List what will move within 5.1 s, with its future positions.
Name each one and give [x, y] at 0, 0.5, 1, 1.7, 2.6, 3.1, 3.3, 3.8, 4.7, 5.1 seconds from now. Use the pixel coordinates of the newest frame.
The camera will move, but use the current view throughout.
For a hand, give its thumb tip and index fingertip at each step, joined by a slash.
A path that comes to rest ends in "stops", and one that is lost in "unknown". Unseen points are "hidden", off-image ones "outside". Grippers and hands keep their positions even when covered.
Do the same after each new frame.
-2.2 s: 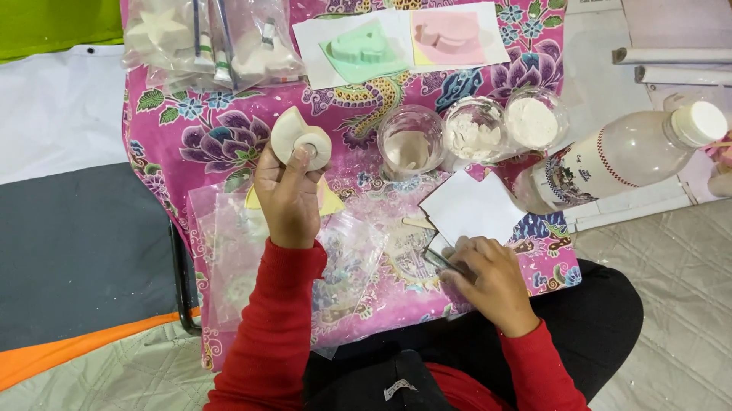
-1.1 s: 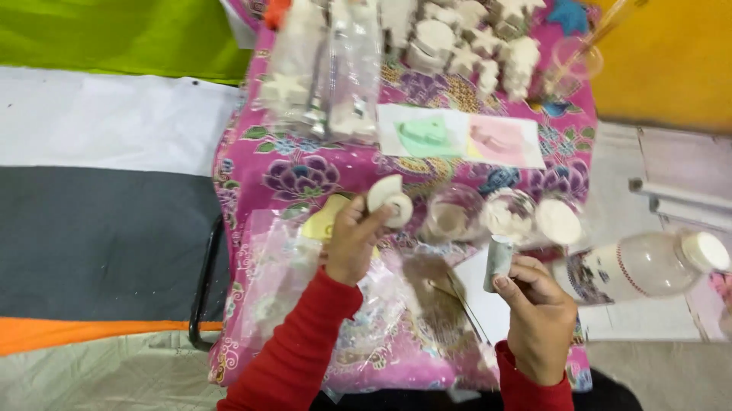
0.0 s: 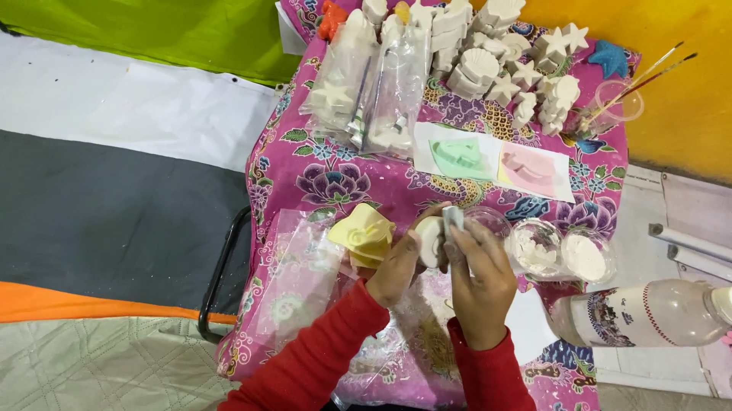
white plaster spiral shell: [429, 240] [423, 232] [425, 238] [419, 238] [421, 240] [424, 246] [424, 259] [421, 256] [423, 246] [422, 252]
folded grey sandpaper: [453, 223] [411, 243] [425, 242] [400, 255] [411, 256] [412, 262] [444, 240] [431, 244] [403, 262] [458, 233]
left hand: [412, 229]/[445, 201] [393, 218]/[432, 220] [404, 219]/[445, 214] [394, 221]/[422, 224] [394, 225]/[419, 237] [399, 229]/[435, 227] [400, 231]/[432, 231] [408, 237]/[432, 245] [401, 228]/[428, 231] [394, 232]/[437, 231]
right hand: [449, 243]/[453, 226] [419, 266]/[413, 253] [428, 262]/[425, 249] [405, 279]/[403, 263] [405, 282]/[410, 264] [409, 280]/[408, 266] [418, 280]/[418, 266] [433, 266]/[433, 250] [404, 285]/[404, 272] [456, 254]/[458, 243]

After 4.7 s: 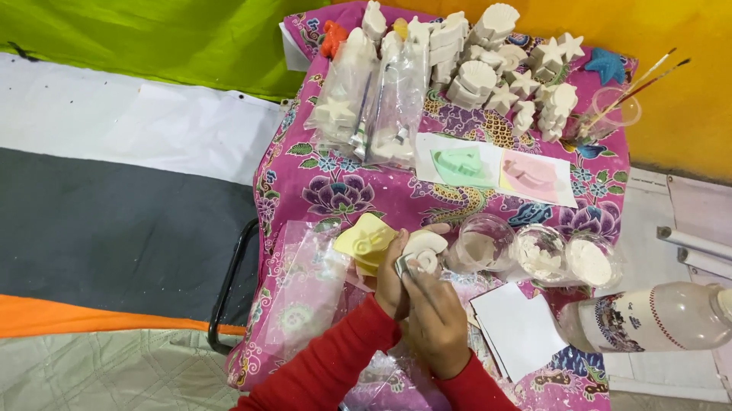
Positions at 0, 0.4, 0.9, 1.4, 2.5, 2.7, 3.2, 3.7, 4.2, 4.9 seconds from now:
folded grey sandpaper: [404, 265] [456, 235] [425, 244] [434, 249] [433, 249] [438, 262] [423, 255] [413, 264] [429, 244] [428, 260]
left hand: [401, 232]/[428, 235] [394, 236]/[436, 234] [417, 232]/[431, 228] [414, 233]/[431, 229] [423, 235]/[434, 235] [410, 228]/[426, 227] [407, 228]/[424, 226] [405, 223]/[422, 223] [410, 227]/[426, 226] [423, 228]/[434, 232]
right hand: [405, 288]/[405, 275] [455, 256]/[457, 245] [437, 266]/[432, 254] [446, 270]/[436, 256] [441, 271]/[434, 255] [447, 284]/[438, 269] [429, 279]/[426, 263] [419, 282]/[414, 269] [431, 266]/[427, 254] [450, 265]/[435, 260]

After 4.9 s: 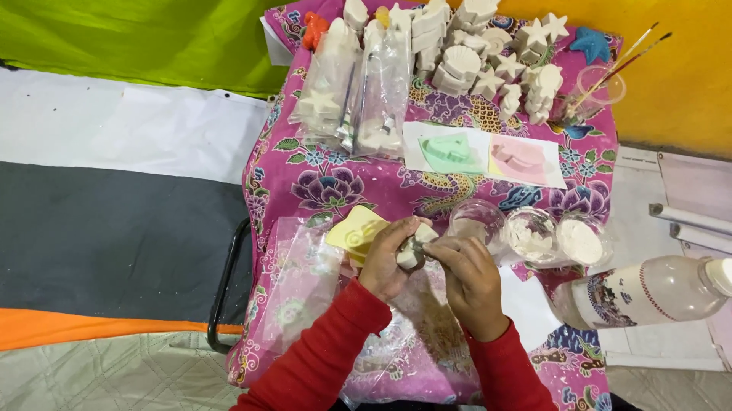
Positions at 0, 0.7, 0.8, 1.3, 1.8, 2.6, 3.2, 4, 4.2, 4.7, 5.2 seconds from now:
folded grey sandpaper: [419, 248] [421, 245] [417, 243] [425, 246] [425, 244] [406, 261] [416, 240] [402, 255] [420, 236] [428, 218] [427, 223]
right hand: [440, 251]/[425, 247] [450, 250]/[429, 241] [447, 248]/[425, 240] [434, 263]/[430, 250] [428, 262]/[426, 251] [413, 277]/[404, 267] [417, 257]/[414, 242] [417, 261]/[399, 259] [428, 247]/[416, 244] [432, 229]/[427, 222] [430, 233]/[421, 229]

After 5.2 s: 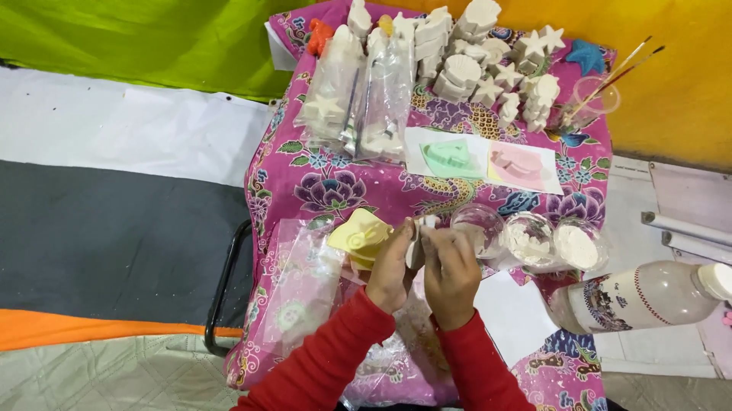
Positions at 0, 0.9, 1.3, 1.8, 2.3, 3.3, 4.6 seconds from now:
folded grey sandpaper: [428, 225] [427, 220] [424, 242] [430, 222] [427, 223] [420, 227] [419, 255]
left hand: [405, 221]/[426, 219] [402, 223]/[422, 223] [396, 224]/[425, 218] [397, 226]/[421, 221] [397, 228]/[417, 227] [402, 233]/[426, 236] [386, 226]/[413, 224]
right hand: [430, 234]/[422, 230] [429, 230]/[423, 219] [421, 254]/[422, 238] [426, 236]/[427, 221] [429, 232]/[422, 224] [423, 238]/[411, 230] [416, 270]/[414, 255]

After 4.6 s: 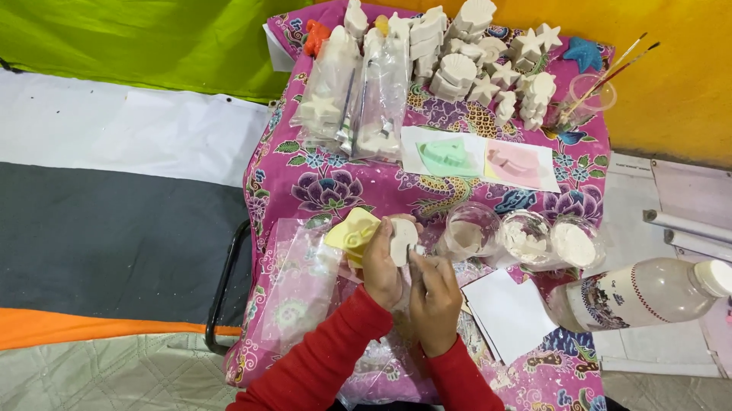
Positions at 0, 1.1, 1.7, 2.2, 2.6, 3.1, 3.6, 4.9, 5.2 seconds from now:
white plaster spiral shell: [401, 241] [404, 238] [407, 245] [411, 243] [412, 251] [412, 246] stops
folded grey sandpaper: [415, 251] [414, 257] [424, 227] [407, 263] [429, 226] [406, 266] [435, 228] [432, 236] [434, 237]
left hand: [383, 223]/[409, 221] [385, 223]/[409, 215] [392, 225]/[409, 225] [391, 224]/[419, 225] [402, 232]/[419, 235] [394, 226]/[422, 229] [387, 225]/[425, 231] [403, 242]/[422, 231] [388, 234]/[426, 236]
right hand: [413, 266]/[410, 251] [412, 275]/[411, 257] [427, 237]/[418, 226] [406, 280]/[402, 265] [427, 239]/[423, 223] [399, 288]/[401, 267] [446, 241]/[430, 229] [439, 245]/[423, 236] [434, 251]/[427, 235]

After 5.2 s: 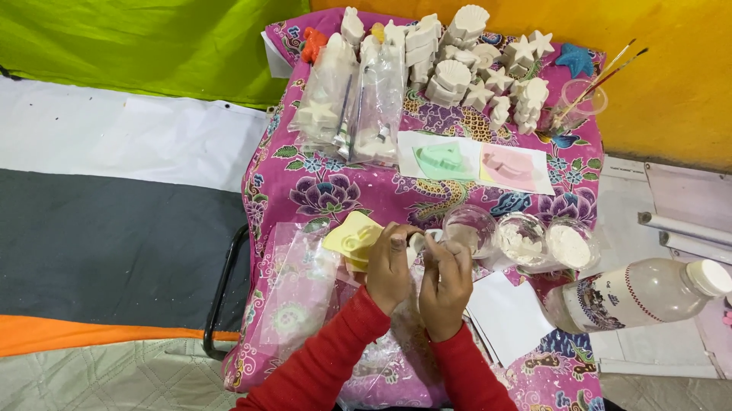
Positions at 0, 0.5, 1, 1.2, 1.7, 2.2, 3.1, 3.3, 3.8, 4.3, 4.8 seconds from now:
white plaster spiral shell: [415, 248] [410, 246] [399, 245] [394, 243] [403, 230] [399, 236] [420, 262] [419, 259] [417, 259] stops
folded grey sandpaper: [432, 237] [408, 264] [416, 225] [413, 238] [397, 231] [399, 254] [441, 246] [441, 246] [438, 253] stops
left hand: [387, 234]/[425, 236] [368, 224]/[421, 234] [373, 225]/[407, 224] [366, 221]/[405, 222] [383, 224]/[404, 225] [377, 221]/[406, 217] [426, 273]/[421, 249] [427, 270]/[420, 249] [430, 267]/[420, 249] [427, 269]/[419, 248] [420, 268]/[414, 247]
right hand: [433, 251]/[426, 235] [405, 288]/[400, 266] [412, 238]/[413, 221] [415, 252]/[408, 234] [404, 243]/[392, 231] [393, 271]/[388, 256] [445, 262]/[439, 244] [445, 263]/[439, 245] [439, 274]/[434, 254] [435, 269]/[440, 248] [429, 267]/[433, 249]

